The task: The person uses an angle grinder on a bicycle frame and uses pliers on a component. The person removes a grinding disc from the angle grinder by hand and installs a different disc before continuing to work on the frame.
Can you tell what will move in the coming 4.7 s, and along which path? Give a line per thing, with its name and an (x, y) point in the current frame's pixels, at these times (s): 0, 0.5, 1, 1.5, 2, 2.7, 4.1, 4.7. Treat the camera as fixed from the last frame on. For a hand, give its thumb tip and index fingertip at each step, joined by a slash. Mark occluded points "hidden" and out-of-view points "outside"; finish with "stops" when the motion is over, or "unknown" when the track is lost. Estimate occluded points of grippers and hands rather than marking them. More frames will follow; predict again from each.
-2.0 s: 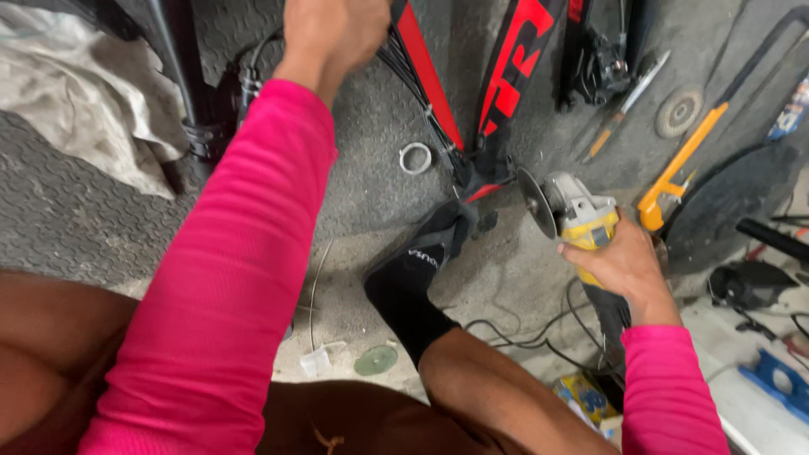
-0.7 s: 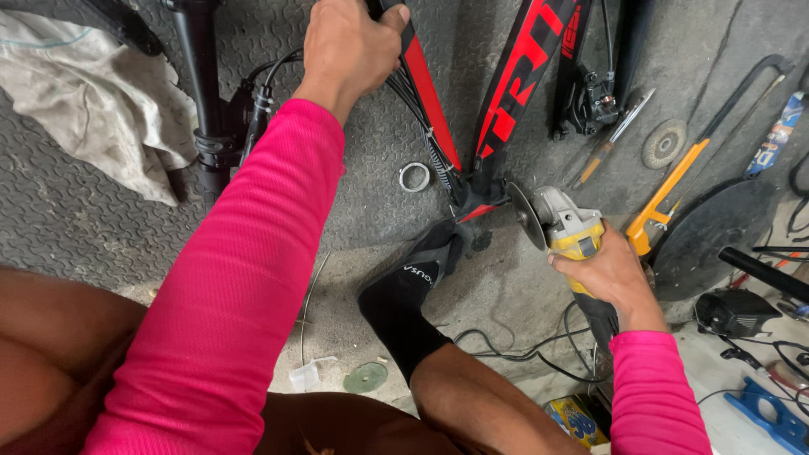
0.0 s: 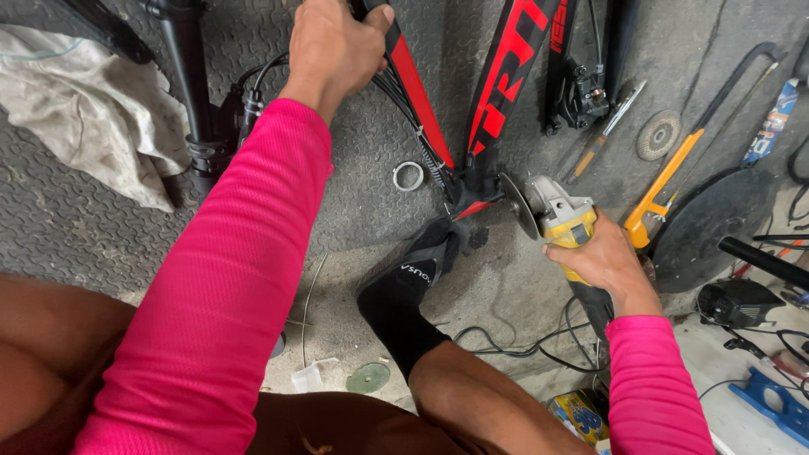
yellow and black angle grinder: (576, 246) (572, 247) (571, 245) (571, 242) (569, 245) (579, 253) (575, 252) (585, 320)
thin dark cutting disc: (520, 206) (518, 206) (517, 205) (516, 202) (515, 204) (528, 214) (523, 206) (643, 277)
left hand: (386, 7)/(367, 23) (385, 9)/(368, 21) (385, 9)/(366, 13) (386, 11)/(364, 10) (386, 9)/outside (386, 8)/outside (388, 8)/outside (423, 32)/(398, 11)
right hand: (548, 251)/(580, 213) (546, 250)/(571, 215) (546, 249)/(571, 212) (545, 247)/(568, 211) (544, 248)/(576, 210) (553, 258)/(577, 223) (550, 255)/(578, 221) (628, 331)/(573, 282)

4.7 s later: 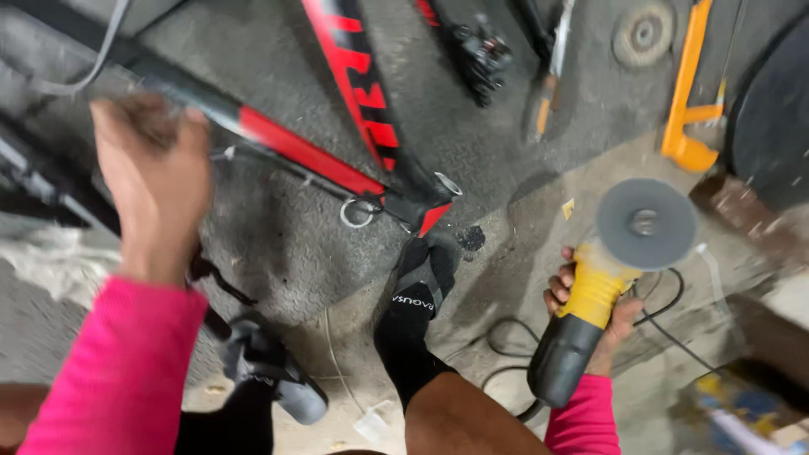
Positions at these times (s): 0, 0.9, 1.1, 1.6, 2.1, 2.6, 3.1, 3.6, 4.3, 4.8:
yellow and black angle grinder: (592, 301) (507, 260) (485, 249) (482, 242) (502, 253) (524, 252) (535, 287) (511, 306) (492, 310) (479, 315)
thin dark cutting disc: (646, 224) (581, 215) (544, 197) (545, 195) (564, 212) (587, 198) (611, 236) (595, 280) (566, 295) (548, 284)
small worn mesh-faced grinding disc: (643, 33) (643, 33) (643, 33) (626, 57) (606, 120) (599, 128) stops
round metal lock nut: (645, 222) (582, 217) (546, 200) (547, 197) (567, 215) (588, 198) (614, 238) (597, 285) (569, 300) (550, 286)
left hand: (206, 121)/(175, 118) (507, 310)/(474, 245) (490, 297)/(464, 242) (479, 289)/(457, 238) (500, 300)/(476, 254) (529, 302)/(493, 256) (541, 336)/(509, 277) (523, 346)/(487, 280) (534, 336)/(519, 249) (516, 319)/(515, 253)
right hand: (647, 300)/(566, 259) (542, 275)/(542, 241) (650, 162)/(662, 151) (600, 80)/(660, 13) (621, 120)/(629, 119) (623, 194)/(623, 186) (562, 291)/(535, 266) (534, 313)/(514, 273) (503, 330)/(494, 286) (507, 324)/(507, 302)

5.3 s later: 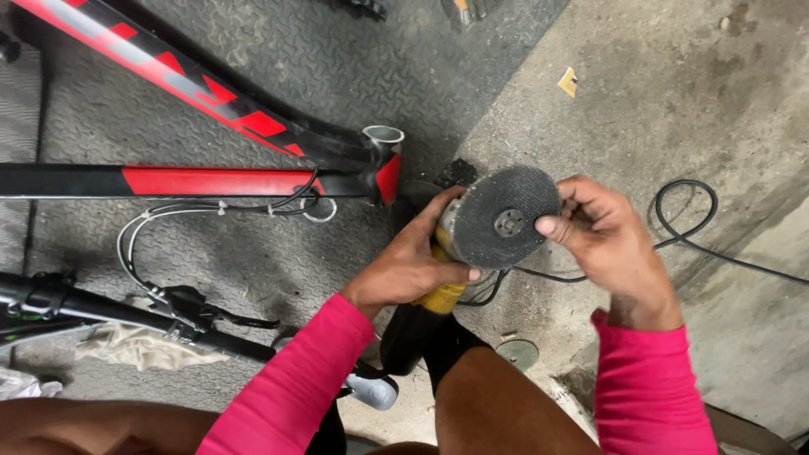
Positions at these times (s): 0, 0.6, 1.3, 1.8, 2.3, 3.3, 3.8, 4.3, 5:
yellow and black angle grinder: (437, 284) (448, 305) (450, 306) (447, 312) (446, 313) (414, 305) (414, 298) stops
thin dark cutting disc: (506, 219) (532, 230) (530, 230) (523, 234) (512, 235) (479, 221) (475, 214) stops
round metal lock nut: (509, 222) hidden hidden hidden hidden (489, 228) (483, 219) stops
left hand: (477, 275)/(466, 186) (492, 288)/(469, 201) (493, 288)/(474, 205) (489, 291)/(468, 206) (490, 292)/(468, 204) (462, 286)/(437, 200) (454, 277)/(429, 195) (455, 274)/(430, 194) (456, 277)/(435, 192)
right hand: (536, 223)/(536, 202) (547, 162)/(542, 194) (533, 156)/(535, 198) (540, 157)/(543, 195) (542, 149)/(550, 195) (495, 240)/(499, 203) (492, 251)/(498, 209) (476, 232)/(494, 198) (490, 259)/(474, 229)

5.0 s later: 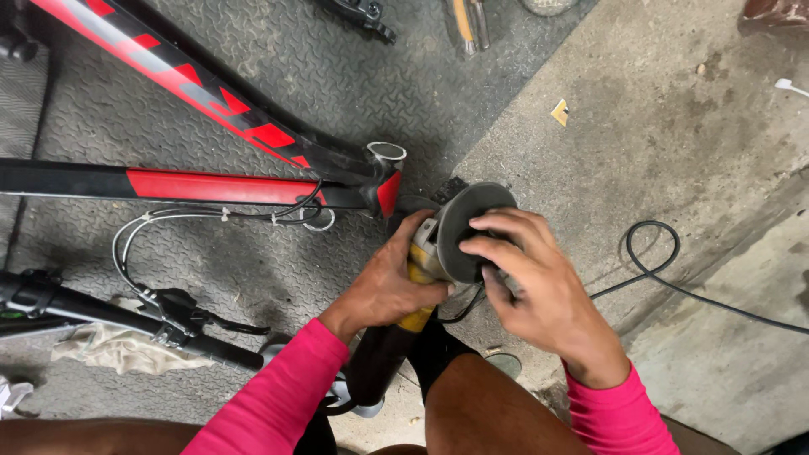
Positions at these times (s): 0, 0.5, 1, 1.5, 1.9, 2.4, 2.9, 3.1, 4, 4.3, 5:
yellow and black angle grinder: (407, 310) (403, 307) (397, 310) (416, 302) (412, 306) (398, 285) (405, 281) (404, 279) (417, 296) (416, 300) (424, 288)
thin dark cutting disc: (477, 233) (472, 234) (464, 235) (656, 196) (676, 142) outside outside outside hidden hidden hidden
small worn mesh-faced grinding disc: (549, 4) (549, 4) (549, 4) (549, 4) (549, 4) (549, 4) outside outside (479, 230) (480, 229) (487, 205)
round metal lock nut: (483, 238) (480, 239) (543, 240) hidden hidden hidden hidden hidden hidden (589, 241) (493, 205)
left hand: (450, 293)/(433, 210) (445, 293)/(427, 212) (436, 293)/(422, 211) (448, 289)/(440, 218) (444, 293)/(437, 229) (431, 272)/(412, 202) (435, 272)/(420, 196) (436, 263)/(422, 190) (459, 284)/(446, 197) (460, 283)/(445, 196) (470, 266)/(450, 180)
right hand: (485, 277)/(472, 249) (468, 259)/(493, 212) (552, 239)/(551, 232) (644, 229)/(633, 232) (661, 170)/(655, 178) outside/(795, 7) outside outside (497, 237)/(509, 234) (542, 231)/(565, 214) (496, 222)/(505, 214)

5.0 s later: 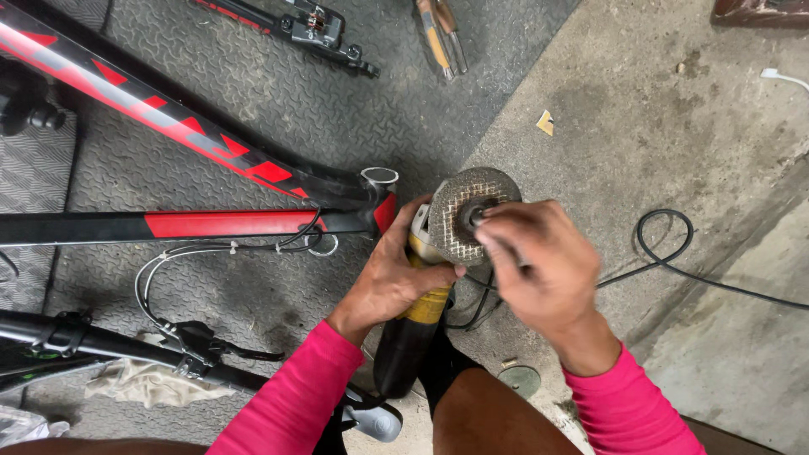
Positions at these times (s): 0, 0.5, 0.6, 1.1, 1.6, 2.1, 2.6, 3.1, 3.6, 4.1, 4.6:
right hand: (481, 232)/(486, 223) (482, 241)/(490, 227) (482, 239)/(491, 224) (474, 246)/(488, 204) (480, 245)/(496, 209) (472, 247)/(515, 224) (482, 266)/(501, 207) (481, 253)/(464, 215) (482, 260)/(482, 222) (471, 258)/(489, 220) (481, 266)/(519, 248)

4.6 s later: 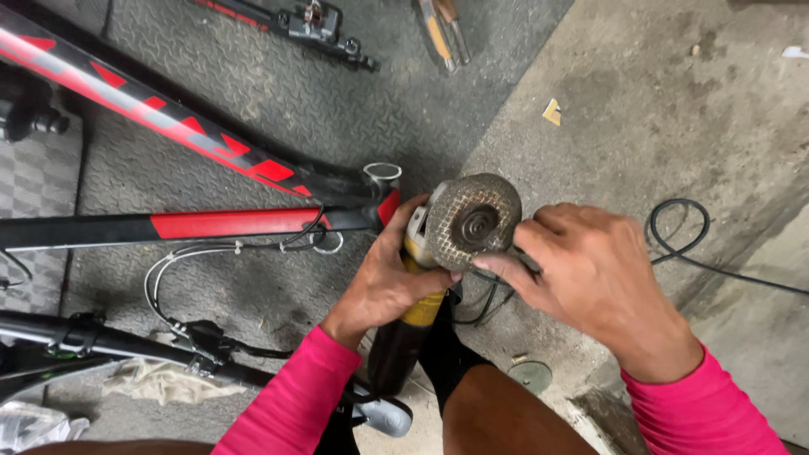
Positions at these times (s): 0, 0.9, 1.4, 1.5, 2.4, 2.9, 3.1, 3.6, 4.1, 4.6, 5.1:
yellow and black angle grinder: (418, 302) (419, 317) (424, 341) (424, 347) (668, 190) (574, 265) (546, 256) (490, 160) (458, 156) (452, 161) (440, 155)
small worn mesh-faced grinding disc: (473, 222) (476, 241) (475, 253) (470, 254) (537, 187) (571, 154) (514, 145) (405, 176) (389, 182) (385, 185) (379, 182)
round metal lock nut: (477, 226) (492, 237) (486, 254) (481, 255) (534, 191) (563, 156) (508, 150) hidden hidden hidden hidden
left hand: (459, 277)/(435, 195) (453, 296)/(443, 210) (470, 313)/(458, 234) (461, 317)/(449, 237) (622, 343)/(563, 187) (582, 367)/(568, 312) (563, 357)/(559, 327) (386, 343)/(388, 313) (191, 249)/(153, 215) stops
right hand: (488, 263)/(526, 244) (457, 316)/(447, 223) (440, 277)/(471, 195) (437, 278)/(465, 200) (677, 216)/(671, 148) (656, 238)/(566, 192) (598, 205)/(537, 191) (464, 191)/(460, 89) (442, 193)/(428, 95) (435, 194)/(418, 101) (424, 191)/(406, 87)

